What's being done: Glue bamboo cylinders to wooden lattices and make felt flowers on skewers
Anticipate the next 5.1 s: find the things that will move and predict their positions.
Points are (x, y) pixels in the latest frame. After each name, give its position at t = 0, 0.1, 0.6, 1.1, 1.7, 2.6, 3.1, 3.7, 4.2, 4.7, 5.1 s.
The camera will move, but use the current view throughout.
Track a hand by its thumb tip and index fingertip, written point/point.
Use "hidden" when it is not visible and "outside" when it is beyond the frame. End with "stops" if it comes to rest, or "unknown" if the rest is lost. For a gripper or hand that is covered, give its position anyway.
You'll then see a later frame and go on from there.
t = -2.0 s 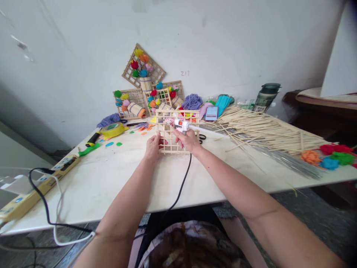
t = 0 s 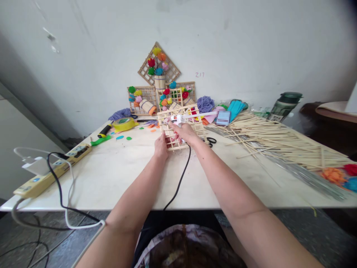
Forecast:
white hot glue gun: (178, 119) (178, 119) (178, 119) (178, 120) (178, 119) (179, 118) (178, 119) (178, 119) (177, 118) (180, 116) (192, 112)
right hand: (168, 124)/(172, 130) (168, 123)/(172, 130) (168, 122)/(172, 131) (167, 122)/(173, 131) (167, 122)/(172, 131) (168, 120)/(172, 130) (167, 121)/(172, 131) (168, 121)/(172, 131) (167, 121)/(172, 132) (169, 119)/(174, 128) (184, 110)/(183, 121)

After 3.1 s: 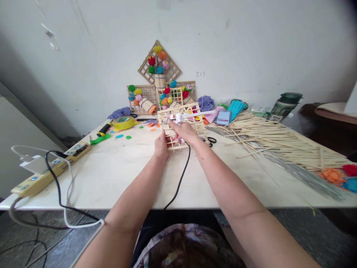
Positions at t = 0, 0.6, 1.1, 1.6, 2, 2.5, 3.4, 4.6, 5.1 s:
wooden lattice with bamboo cylinder: (181, 127) (181, 127) (182, 127) (181, 127) (176, 128) (175, 129) (174, 125) (176, 123) (177, 120)
white hot glue gun: (178, 118) (178, 118) (178, 117) (180, 115) (193, 111) (193, 112) (190, 114) (213, 107) (204, 111)
left hand: (164, 129)/(170, 136) (164, 129)/(170, 136) (165, 129)/(170, 136) (164, 129)/(169, 136) (162, 129)/(167, 136) (164, 129)/(167, 135) (162, 125)/(163, 131) (170, 130)/(164, 133) (172, 122)/(163, 117)
right hand: (167, 120)/(172, 131) (168, 120)/(172, 130) (167, 120)/(172, 131) (169, 118)/(174, 127) (184, 109)/(183, 120) (183, 113)/(184, 121) (182, 122)/(185, 126) (202, 108)/(201, 110) (193, 115)/(195, 116)

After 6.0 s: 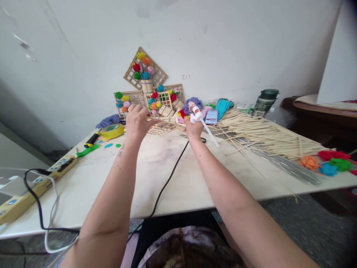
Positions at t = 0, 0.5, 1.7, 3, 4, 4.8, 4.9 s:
wooden lattice with bamboo cylinder: (165, 123) (163, 124) (152, 127) (140, 126) (141, 125) stops
white hot glue gun: (195, 113) (184, 113) (185, 112) (172, 123) (171, 126) stops
left hand: (157, 118)/(150, 117) (169, 119)/(163, 114) (140, 116)/(134, 123) (117, 126)/(112, 136) (123, 124)/(117, 135) stops
right hand: (185, 118)/(187, 118) (171, 121)/(174, 120) (172, 119)/(176, 118) (167, 135)/(168, 134) stops

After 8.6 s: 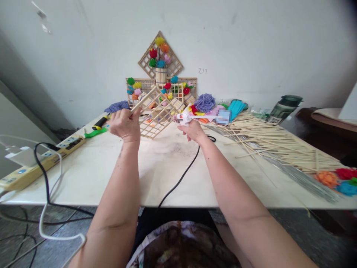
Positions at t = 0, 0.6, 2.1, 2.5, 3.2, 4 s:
right hand: (179, 128)/(180, 129) (179, 130)/(179, 129) (181, 128)/(179, 122) (179, 127)/(180, 128) stops

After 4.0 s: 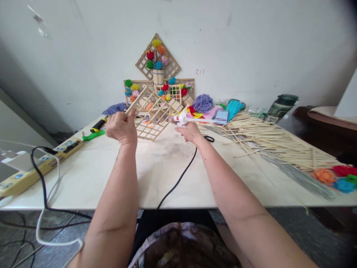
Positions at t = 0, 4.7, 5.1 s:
wooden lattice with bamboo cylinder: (152, 114) (144, 116) (144, 116)
white hot glue gun: (181, 119) (190, 113) (189, 112)
left hand: (131, 111)/(127, 121) (126, 120)/(132, 128) (126, 120)/(132, 129)
right hand: (177, 129)/(178, 131) (179, 117)/(181, 120) (178, 117)/(179, 121)

